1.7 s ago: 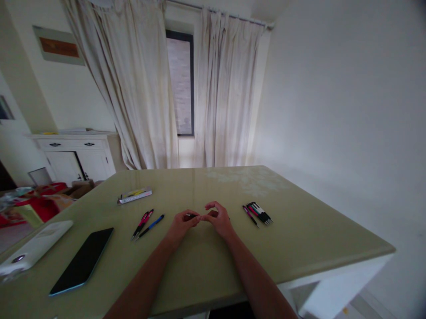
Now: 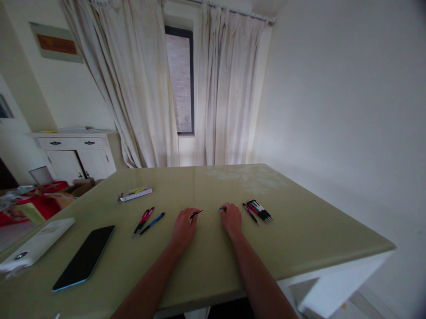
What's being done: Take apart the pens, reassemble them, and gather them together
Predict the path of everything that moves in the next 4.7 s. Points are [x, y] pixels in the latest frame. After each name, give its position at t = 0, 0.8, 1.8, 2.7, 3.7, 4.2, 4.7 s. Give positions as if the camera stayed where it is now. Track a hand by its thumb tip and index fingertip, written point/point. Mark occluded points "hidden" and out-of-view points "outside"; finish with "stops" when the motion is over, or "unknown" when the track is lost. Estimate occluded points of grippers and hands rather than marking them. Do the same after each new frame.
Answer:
green pen: [222, 209] [217, 210] [216, 210] [214, 207] [211, 209] [210, 210] [203, 215]
left hand: [196, 215]/[200, 212] [194, 219]/[198, 218] [207, 206]/[208, 203] [207, 206]/[208, 205] [194, 215]/[195, 217] [195, 214]/[196, 215] [199, 217]/[201, 215]
right hand: [222, 210]/[221, 209] [218, 211]/[216, 209] [213, 208]/[211, 207] [210, 206]/[208, 206] [210, 209]/[208, 208] [208, 210]/[206, 209] [203, 215]/[200, 216]

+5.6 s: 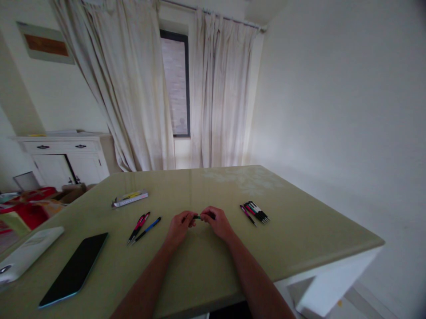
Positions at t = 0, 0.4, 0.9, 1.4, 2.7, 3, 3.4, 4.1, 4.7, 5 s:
green pen: [201, 217] [201, 215] [201, 214] [200, 215] [200, 215] [200, 214] [200, 214] [200, 208] [205, 205] [205, 206]
left hand: [195, 213]/[197, 214] [194, 210]/[194, 210] [194, 212]/[193, 207] [192, 211]/[191, 209] [191, 210]/[191, 210] [193, 211]/[192, 211] [193, 211]/[193, 212] [189, 209]/[189, 207] [196, 212]/[195, 210] [198, 213]/[196, 212]
right hand: [202, 216]/[201, 217] [203, 213]/[202, 216] [203, 212]/[204, 215] [203, 213]/[203, 216] [200, 216]/[201, 216] [201, 217]/[201, 216] [200, 216]/[200, 218] [209, 205]/[209, 202] [214, 203]/[214, 197] [213, 204]/[213, 195]

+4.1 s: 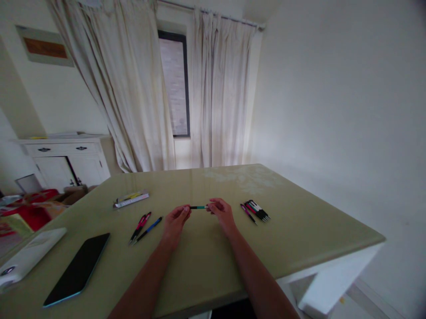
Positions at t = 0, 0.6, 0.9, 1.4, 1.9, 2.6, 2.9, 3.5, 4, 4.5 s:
green pen: [200, 207] [205, 204] [205, 205] [236, 194] [264, 204] [265, 207] stops
blue pen: [150, 228] [150, 228] [150, 228] [150, 228] [154, 223] [202, 209] [207, 206] [202, 209] [203, 212] [201, 214]
left hand: [189, 208]/[190, 206] [197, 211]/[195, 209] [198, 212]/[196, 211] [189, 205]/[190, 204] [152, 226]/[156, 223] [196, 213]/[194, 210] [195, 212]/[193, 209] [189, 209]/[190, 219] [194, 211]/[194, 222] [195, 213]/[196, 218]
right hand: [209, 204]/[209, 201] [214, 202]/[214, 196] [213, 203]/[213, 194] [236, 195]/[234, 192] [267, 207]/[264, 209] [208, 200]/[207, 207] [216, 199]/[215, 205] [211, 201]/[210, 207] [212, 200]/[210, 207] [206, 204]/[206, 211]

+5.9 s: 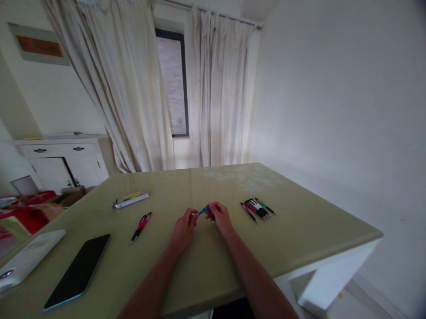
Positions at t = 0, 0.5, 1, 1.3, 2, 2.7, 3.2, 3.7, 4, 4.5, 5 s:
blue pen: [204, 210] [208, 207] [211, 203] [210, 207] [207, 206] [205, 208] [202, 213] [202, 213] [203, 213] [208, 205] [212, 210]
left hand: [197, 214]/[198, 215] [195, 216]/[198, 215] [191, 213]/[194, 213] [191, 212]/[192, 212] [192, 213]/[195, 213] [192, 215]/[195, 214] [194, 216]/[196, 218] [196, 217]/[193, 222] [197, 218]/[193, 222] [193, 215]/[194, 216] [196, 216]/[200, 214]
right hand: [209, 202]/[208, 207] [215, 200]/[212, 205] [218, 201]/[216, 203] [212, 210]/[213, 211] [210, 209]/[209, 208] [210, 208]/[207, 207] [206, 210]/[203, 210] [207, 211]/[203, 211] [207, 212]/[203, 211] [210, 208]/[208, 206] [214, 209]/[214, 213]

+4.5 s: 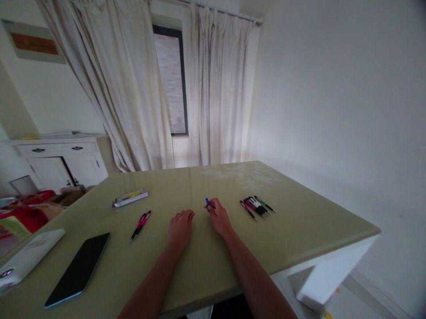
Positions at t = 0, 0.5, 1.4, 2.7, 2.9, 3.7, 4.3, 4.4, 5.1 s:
blue pen: [208, 203] [211, 208] stops
thin dark ink refill: hidden hidden [203, 210] [209, 204] [209, 203] [209, 203] [210, 202] [207, 205] hidden
left hand: [192, 213]/[193, 214] [195, 215]/[199, 212] [198, 216]/[199, 218] [190, 212]/[193, 210] [190, 213]/[191, 211] [191, 221]/[191, 214] [189, 216]/[186, 218] [189, 213]/[186, 216] [178, 221]/[172, 227]
right hand: [209, 206]/[208, 205] [213, 207]/[213, 211] [212, 201]/[212, 210] [220, 197]/[217, 204] [221, 197]/[217, 205] [221, 197]/[218, 205] [222, 197]/[218, 204] [217, 198]/[215, 205] [211, 202]/[210, 205]

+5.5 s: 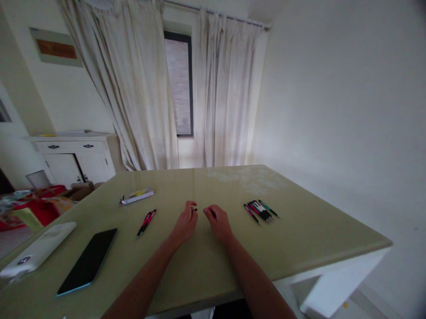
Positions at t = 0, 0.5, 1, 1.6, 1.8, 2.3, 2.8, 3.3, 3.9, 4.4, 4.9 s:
black grip section of blue pen: [194, 209] [198, 213] [202, 217] stops
left hand: [194, 210]/[197, 205] [208, 216]/[208, 217] [221, 240]/[218, 245] [220, 238]/[217, 245] [213, 226]/[211, 232] [176, 217]/[175, 220] [175, 217]/[173, 220] [198, 211]/[198, 213] [190, 210]/[187, 210] [189, 215]/[193, 212] [195, 208]/[195, 210]
right hand: [207, 209]/[205, 213] [215, 205]/[213, 207] [222, 200]/[222, 211] [222, 200]/[221, 212] [221, 201]/[220, 212] [218, 202]/[218, 213] [216, 204]/[216, 214] [208, 209]/[206, 205] [210, 209]/[209, 212] stops

